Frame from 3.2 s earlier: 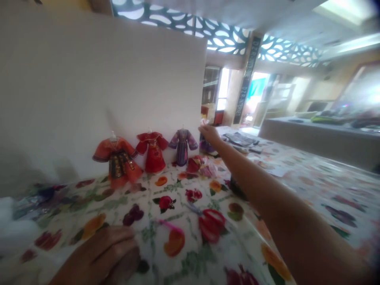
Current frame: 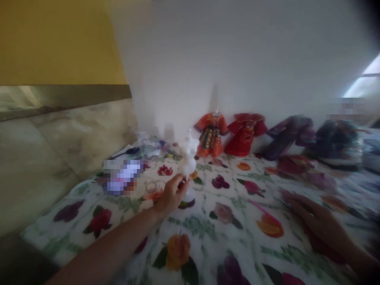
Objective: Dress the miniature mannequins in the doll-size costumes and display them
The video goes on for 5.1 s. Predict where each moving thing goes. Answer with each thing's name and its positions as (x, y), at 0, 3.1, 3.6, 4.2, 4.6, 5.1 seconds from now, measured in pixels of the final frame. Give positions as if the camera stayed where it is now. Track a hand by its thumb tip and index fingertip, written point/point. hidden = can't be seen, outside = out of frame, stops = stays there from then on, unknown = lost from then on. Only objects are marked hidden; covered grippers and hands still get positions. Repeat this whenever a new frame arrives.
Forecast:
bare white miniature mannequin: (189, 158) (200, 148) stops
yellow sash with purple patterned panel: hidden (314, 175) (317, 174) (314, 175) (315, 187) (258, 215)

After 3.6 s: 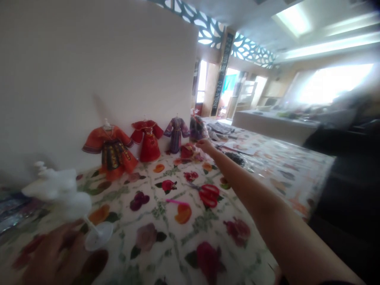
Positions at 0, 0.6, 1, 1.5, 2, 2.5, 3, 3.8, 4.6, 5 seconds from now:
yellow sash with purple patterned panel: (199, 154) (196, 157) (193, 171) (168, 225) (168, 229) (185, 195) (197, 205) (191, 222) (182, 217) (178, 222)
thin pink stick tool: (177, 203) (177, 203) (177, 203) (177, 203) (177, 203) (177, 203) (177, 203) (177, 203) (183, 186) (192, 188)
right hand: (194, 144)/(195, 142) (192, 146)/(193, 147) (192, 159)/(193, 160) (165, 217)/(165, 215) (178, 202)/(172, 212) (197, 189)/(196, 190) (199, 192)/(201, 192) (193, 204)/(191, 203) (193, 192)/(191, 191) (201, 192)/(195, 187)

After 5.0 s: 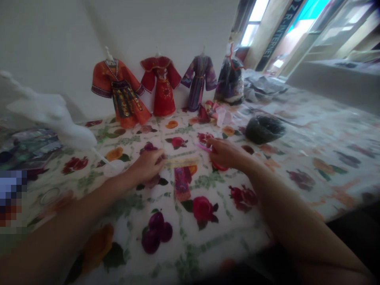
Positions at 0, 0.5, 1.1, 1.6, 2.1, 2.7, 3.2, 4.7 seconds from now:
left hand: (165, 161)/(164, 162) (176, 180)/(181, 170) (181, 196)/(184, 179) (181, 192)/(182, 176) (177, 188)/(180, 179) (175, 186)/(180, 178) (176, 201)/(170, 205) (175, 202)/(167, 207)
right hand: (213, 153)/(207, 148) (210, 151)/(205, 147) (190, 173)/(190, 169) (208, 137)/(208, 135) (220, 114)/(223, 112) (241, 90)/(244, 89) (246, 101)/(244, 97) unknown

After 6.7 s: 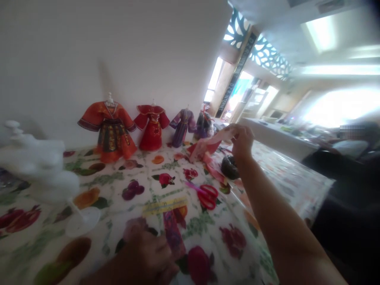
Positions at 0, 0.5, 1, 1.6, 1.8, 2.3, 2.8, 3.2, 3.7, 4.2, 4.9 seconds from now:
pink and red doll costume: hidden (202, 156) (207, 153) (212, 167) (214, 172) stops
small lilac fabric strip: hidden hidden hidden hidden hidden (189, 190) (193, 193) (171, 188) (159, 195) (160, 198) (160, 200)
left hand: (171, 257)/(162, 270) (170, 254)/(164, 267) (168, 254)/(161, 266) (171, 256)/(163, 269) (172, 257)/(159, 268) (172, 257)/(159, 267) (172, 252)/(159, 265) (172, 248)/(159, 261) (174, 250)/(161, 261) (174, 250)/(161, 261) (151, 207)/(153, 200)

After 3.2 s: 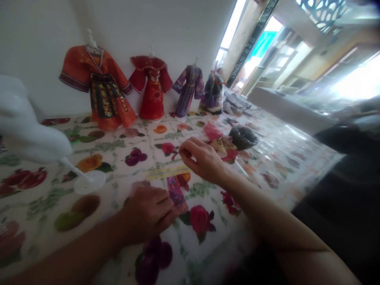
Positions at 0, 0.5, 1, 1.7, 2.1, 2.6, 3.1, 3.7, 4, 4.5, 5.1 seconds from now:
small lilac fabric strip: (175, 155) (163, 162) (164, 165) (163, 165) (166, 172) (159, 172) (160, 171) (166, 175) stops
left hand: (176, 206)/(164, 215) (178, 208)/(166, 215) (178, 208)/(166, 215) (155, 172)/(157, 165) (158, 170)/(156, 173) (156, 170)/(153, 175) (154, 169)/(150, 175) unknown
right hand: (183, 153)/(182, 155) (167, 159)/(167, 162) (168, 160)/(168, 163) (167, 163)/(166, 166) (167, 169)/(164, 170) (162, 171)/(164, 174) (166, 173)/(168, 174) (170, 180)/(168, 178) (168, 182)/(167, 181) (171, 175)/(170, 177) (252, 112)/(253, 124)

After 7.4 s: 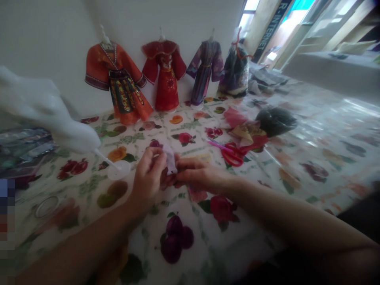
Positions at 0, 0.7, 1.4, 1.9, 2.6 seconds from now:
small lilac fabric strip: (170, 161) (164, 154) (161, 151) (163, 152) (164, 153)
left hand: (167, 154)/(165, 154) (162, 149)/(160, 151) stops
right hand: (175, 178)/(170, 177) (172, 177)/(170, 179) (184, 166)/(172, 163) (187, 161)/(186, 156) (266, 99)/(263, 92)

